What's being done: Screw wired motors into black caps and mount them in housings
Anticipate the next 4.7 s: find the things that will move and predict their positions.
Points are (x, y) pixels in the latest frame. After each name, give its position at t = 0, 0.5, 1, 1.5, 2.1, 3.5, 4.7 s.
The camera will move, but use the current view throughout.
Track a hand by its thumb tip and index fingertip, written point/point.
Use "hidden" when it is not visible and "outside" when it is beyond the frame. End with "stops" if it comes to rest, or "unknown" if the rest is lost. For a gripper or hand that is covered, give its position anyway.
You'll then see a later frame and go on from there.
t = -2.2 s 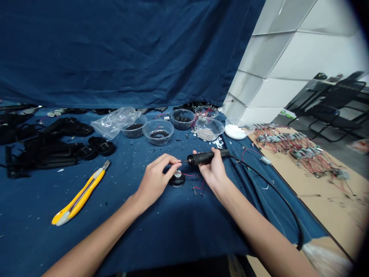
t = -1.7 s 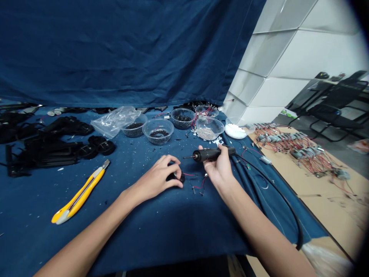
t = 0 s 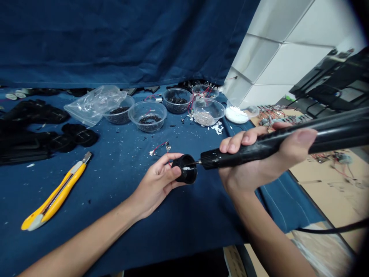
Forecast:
black corded electric screwdriver: (268, 145) (272, 153) (274, 163) (256, 148) (246, 140) (226, 144) (228, 144)
round black cap with wired motor: (186, 169) (186, 172) (188, 173) (174, 159) (177, 168) stops
left hand: (180, 167)/(184, 158) (181, 169)/(186, 161) (184, 171)/(189, 160) (184, 171)/(182, 156) (156, 122)/(158, 121) (194, 165)/(194, 166) (181, 174)/(185, 164)
right hand: (309, 126)/(275, 125) (319, 131)/(288, 132) (355, 151)/(307, 137) unknown

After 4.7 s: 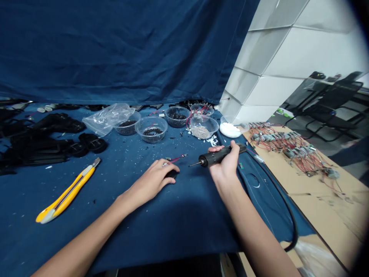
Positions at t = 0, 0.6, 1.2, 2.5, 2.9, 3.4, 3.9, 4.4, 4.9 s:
black corded electric screwdriver: (220, 155) (251, 156) (257, 172) (206, 154) stops
round black cap with wired motor: (171, 173) (182, 171) (182, 174) (166, 175) (165, 176) (185, 176) (172, 163) (178, 159) (177, 160)
left hand: (176, 179)/(180, 171) (177, 167)/(183, 159) (178, 169)/(183, 161) (167, 191)/(177, 180) (128, 158)/(133, 153) (143, 135)/(148, 133) (175, 121)/(177, 120) (177, 117)/(179, 116) (176, 104)/(180, 106)
right hand: (233, 140)/(227, 147) (263, 146)/(249, 143) (273, 162)/(254, 155) (203, 156)/(212, 150) (172, 182)/(162, 167) (181, 176)/(189, 172) (175, 165)/(169, 157) (178, 162)/(180, 157) (176, 162)/(178, 158)

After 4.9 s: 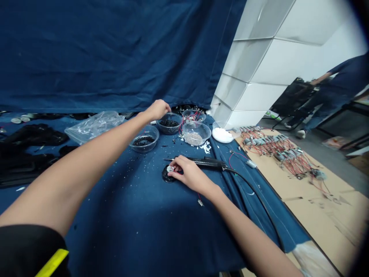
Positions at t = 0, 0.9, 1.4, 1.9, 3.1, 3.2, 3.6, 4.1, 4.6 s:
left hand: (167, 113)/(171, 115) (158, 184)/(163, 179) (159, 181)/(162, 180) (163, 181)/(166, 180) (165, 186)/(165, 180) (166, 183)/(166, 177) (166, 180)/(169, 175) (172, 193)/(178, 189) (165, 199)/(173, 194)
right hand: (168, 176)/(171, 171) (164, 176)/(164, 172) (165, 176)/(165, 172) (168, 175)/(165, 172) (174, 180)/(169, 174) (177, 176)/(173, 176) (177, 165)/(175, 166) (174, 167)/(174, 168) (174, 160)/(176, 156)

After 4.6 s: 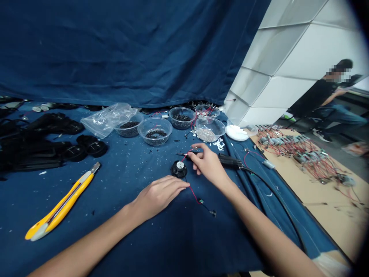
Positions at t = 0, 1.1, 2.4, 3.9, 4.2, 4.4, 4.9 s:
black corded electric screwdriver: (217, 159) (217, 159) (211, 160) (265, 155) (261, 154) (255, 153) (251, 155)
round black cap with wired motor: (179, 169) (178, 169) (179, 168) (188, 178) stops
left hand: (181, 190)/(190, 186) (179, 175)/(179, 174) (171, 178)/(179, 174) unknown
right hand: (189, 153)/(190, 149) (185, 175)/(182, 165) (217, 158)/(213, 167) (290, 149)/(269, 144) (281, 146)/(262, 144) (276, 146)/(260, 144) (275, 148)/(258, 147)

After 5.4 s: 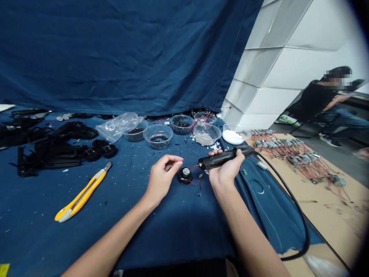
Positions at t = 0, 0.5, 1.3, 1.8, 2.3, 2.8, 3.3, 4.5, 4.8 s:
left hand: (182, 163)/(182, 162) (179, 162)/(180, 161) (170, 161)/(172, 160) (187, 173)/(188, 172) (187, 171)/(188, 170) (188, 174)/(191, 170) (188, 168)/(188, 168) (187, 175)/(189, 171) (184, 182)/(187, 177)
right hand: (238, 150)/(227, 151) (239, 151)/(227, 152) (239, 151)/(227, 153) (237, 152)/(225, 153) (234, 153)/(223, 154) (231, 154)/(221, 155) (233, 154)/(222, 154) (243, 153)/(233, 153) (243, 153)/(233, 154)

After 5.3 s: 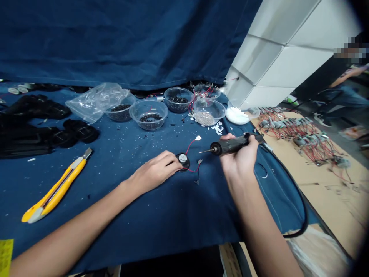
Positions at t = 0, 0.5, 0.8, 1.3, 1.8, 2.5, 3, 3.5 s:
black corded electric screwdriver: (232, 144) (246, 141) (241, 142) (233, 142) (226, 136) (222, 134) (220, 139) (221, 135)
right hand: (253, 136)/(241, 137) (264, 127)/(245, 134) (251, 131)/(237, 135) (239, 132)/(229, 138) (214, 133)/(216, 131) (195, 131)/(207, 131) (198, 145)/(206, 133) (196, 143)/(199, 127)

